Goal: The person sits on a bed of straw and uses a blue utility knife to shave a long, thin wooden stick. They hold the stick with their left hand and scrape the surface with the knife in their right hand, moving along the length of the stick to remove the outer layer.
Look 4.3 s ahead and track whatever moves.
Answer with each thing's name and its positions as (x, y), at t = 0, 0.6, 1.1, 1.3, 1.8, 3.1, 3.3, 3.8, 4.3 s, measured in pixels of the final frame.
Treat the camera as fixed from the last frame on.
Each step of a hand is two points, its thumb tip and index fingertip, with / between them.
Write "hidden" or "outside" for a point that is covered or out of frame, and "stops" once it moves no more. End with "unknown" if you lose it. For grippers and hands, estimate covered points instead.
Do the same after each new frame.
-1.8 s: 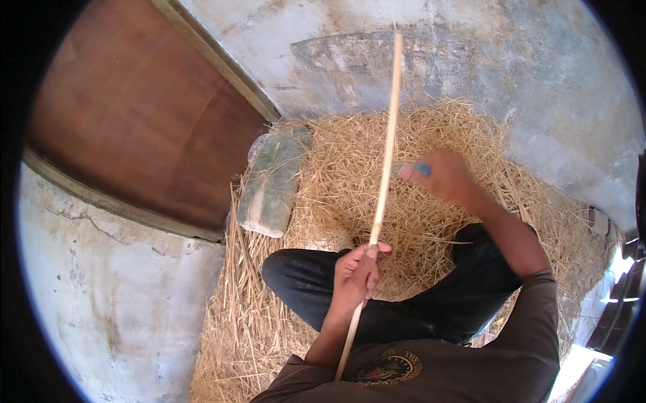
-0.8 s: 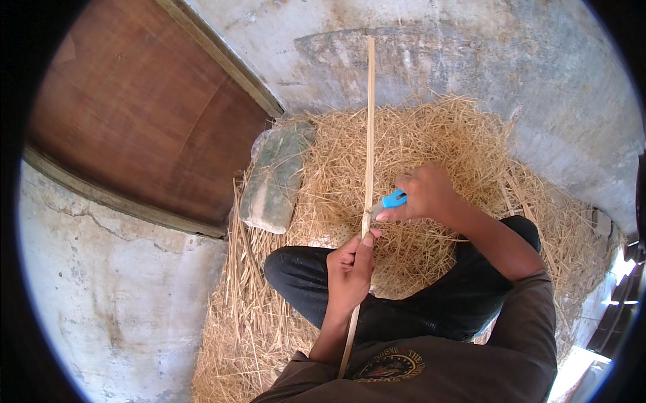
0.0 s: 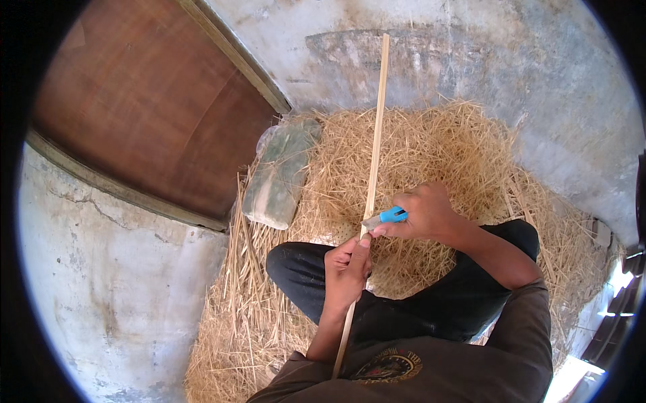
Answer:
long thin wooden stick: (370, 201) (375, 207) (380, 212) (407, 229) (382, 211) (379, 208) (385, 214) (399, 227) (392, 218)
blue utility knife: (395, 215) (401, 197) (405, 185) (469, 104) (403, 216) (402, 206) (402, 204) (442, 116) hidden
left hand: (365, 238)/(378, 235) (372, 243)/(382, 238) (381, 251)/(394, 247) (393, 278)/(406, 275) (374, 252)/(389, 249) (367, 245)/(387, 248) unknown
right hand: (378, 238)/(408, 214) (383, 217)/(414, 196) (389, 201)/(419, 181) (451, 93)/(466, 116) (388, 237)/(419, 213) (386, 228)/(419, 201) (386, 225)/(419, 198) (418, 116)/(444, 130) (469, 103)/(478, 121)

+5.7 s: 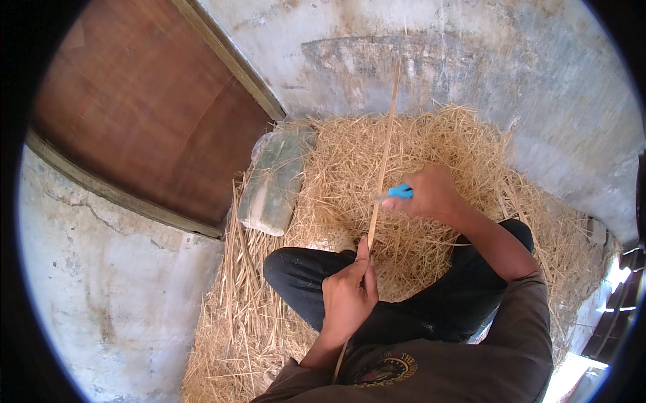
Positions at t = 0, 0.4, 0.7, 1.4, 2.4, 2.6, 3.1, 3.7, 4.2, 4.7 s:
long thin wooden stick: (374, 218) (380, 221) (375, 222) (387, 229) (375, 214) (367, 212) (378, 216) (386, 225) (408, 244) (423, 257)
blue utility knife: (402, 192) (401, 191) (393, 210) (417, 169) (397, 219) (392, 214) (396, 201) (412, 181) (444, 132) (481, 98)
left hand: (369, 265)/(369, 251) (374, 268)/(371, 246) (374, 256)/(374, 241) (380, 278)/(379, 259) (375, 252)/(374, 234) (368, 249)/(367, 231) (379, 255)/(377, 237) (384, 267)/(382, 246) (396, 301)/(394, 276) (404, 311)/(407, 292)
right hand: (383, 208)/(414, 194) (386, 206)/(415, 195) (380, 229)/(408, 208) (400, 181)/(429, 172) (386, 240)/(412, 212) (379, 237)/(409, 212) (381, 218)/(412, 205) (394, 197)/(427, 185) (420, 139)/(447, 145) (467, 89)/(486, 115)

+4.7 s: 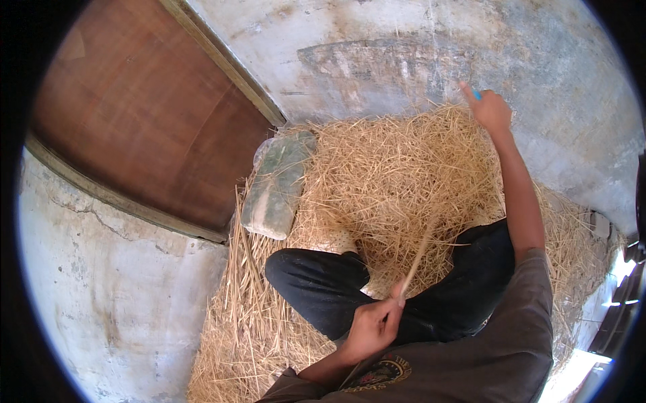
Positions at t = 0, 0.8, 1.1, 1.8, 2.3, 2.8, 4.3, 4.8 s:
long thin wooden stick: (420, 254) (361, 218) (384, 226) (372, 228) (385, 231) (401, 234) (388, 225) (431, 244)
blue utility knife: (476, 96) (384, 225) (414, 153) (390, 220) (408, 183) hidden (412, 179) (401, 206)
left hand: (402, 308)/(405, 288) (361, 259)/(361, 256) (375, 268)/(373, 265) (369, 264)/(371, 265) (379, 279)/(380, 272) (386, 281)/(395, 279) (371, 266)/(380, 285) (396, 296)/(399, 314)
right hand: (462, 88)/(482, 113) (372, 247)/(402, 220) (395, 176)/(425, 176) (375, 238)/(406, 218) (395, 186)/(422, 180) (471, 95)/(484, 125) (396, 196)/(427, 179) (471, 97)/(485, 119)

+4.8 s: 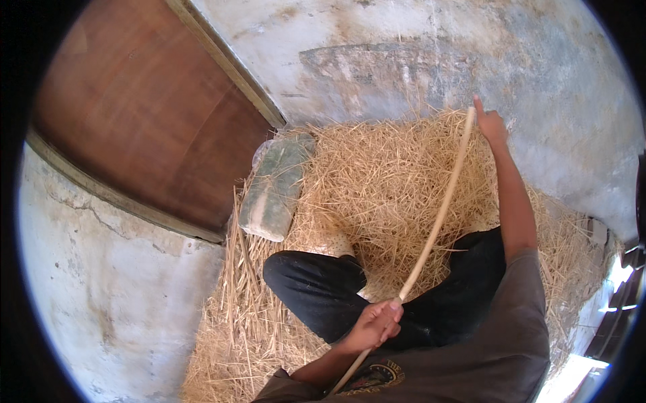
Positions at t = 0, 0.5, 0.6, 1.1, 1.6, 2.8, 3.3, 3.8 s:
long thin wooden stick: (428, 249) (365, 223) (365, 223) (380, 225) (384, 231) (380, 218) (375, 222) (383, 225)
blue utility knife: (398, 211) (387, 238) (389, 227) (398, 212) (405, 205) (401, 200) (393, 218) (402, 194)
left hand: (393, 300)/(396, 319) (352, 259)/(362, 276) (353, 261)/(365, 280) (366, 260)/(375, 278) (367, 271)/(375, 291) (369, 256)/(377, 275) (371, 264)/(373, 279) (379, 270)/(375, 282)
right hand: (469, 102)/(483, 124) (376, 256)/(407, 234) (374, 246)/(403, 223) (383, 233)/(412, 207) (391, 219)/(420, 198) (386, 216)/(415, 205) (378, 238)/(408, 218) (386, 215)/(419, 193)

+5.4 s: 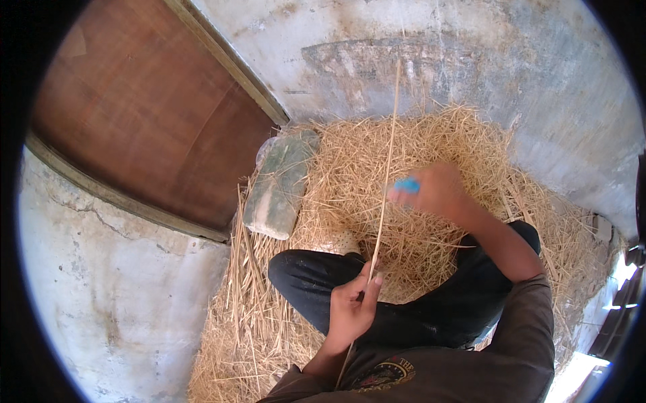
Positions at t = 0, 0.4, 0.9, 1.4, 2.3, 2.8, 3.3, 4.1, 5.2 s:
long thin wooden stick: (381, 228) (390, 232) (411, 241) (394, 232) (389, 235) (411, 247) (396, 226) (380, 228) (374, 223)
blue utility knife: (408, 185) (418, 159) (446, 123) (437, 140) (416, 178) (444, 124) (429, 151) (399, 200) (401, 227)
left hand: (380, 280)/(377, 263) (382, 286)/(382, 275) (393, 303)/(394, 292) (384, 294)/(391, 284) (380, 290)/(387, 275) (396, 312)/(403, 296) (378, 287)/(392, 281) (373, 271)/(387, 266) (365, 265)/(370, 247)
right hand: (393, 201)/(424, 193) (396, 179)/(427, 179) (430, 123)/(455, 136) (477, 103)/(494, 130) (393, 202)/(424, 193) (426, 125)/(452, 138) (466, 104)/(483, 133) (384, 220)/(416, 201) (387, 235)/(414, 221)

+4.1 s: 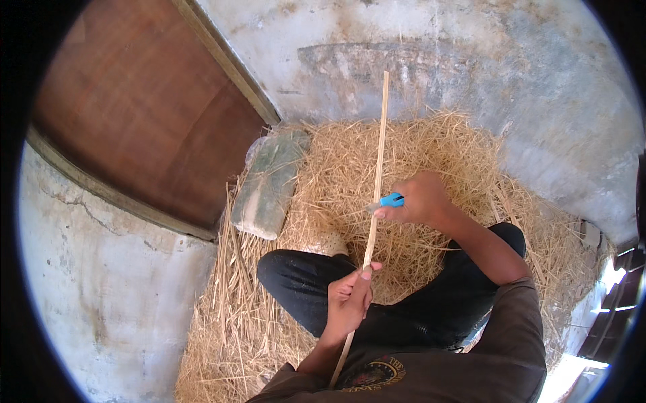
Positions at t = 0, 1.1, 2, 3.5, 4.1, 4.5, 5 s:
long thin wooden stick: (373, 228) (367, 223) (379, 234) (376, 233) (445, 249) (368, 213) (399, 202)
blue utility knife: (393, 200) (394, 227) (404, 180) (408, 190) (416, 173) (421, 161) (427, 147)
left hand: (367, 270)/(379, 265) (358, 264)/(363, 247) (369, 286)/(373, 266) (366, 290)/(371, 271) (392, 329)/(402, 314) (359, 258)/(368, 243) (387, 251)/(393, 241)
right hand: (378, 220)/(409, 203) (381, 234)/(406, 222) (389, 199)/(419, 184) (392, 204)/(424, 196) (472, 100)/(479, 125) (414, 164)/(435, 182) (408, 140)/(410, 156)

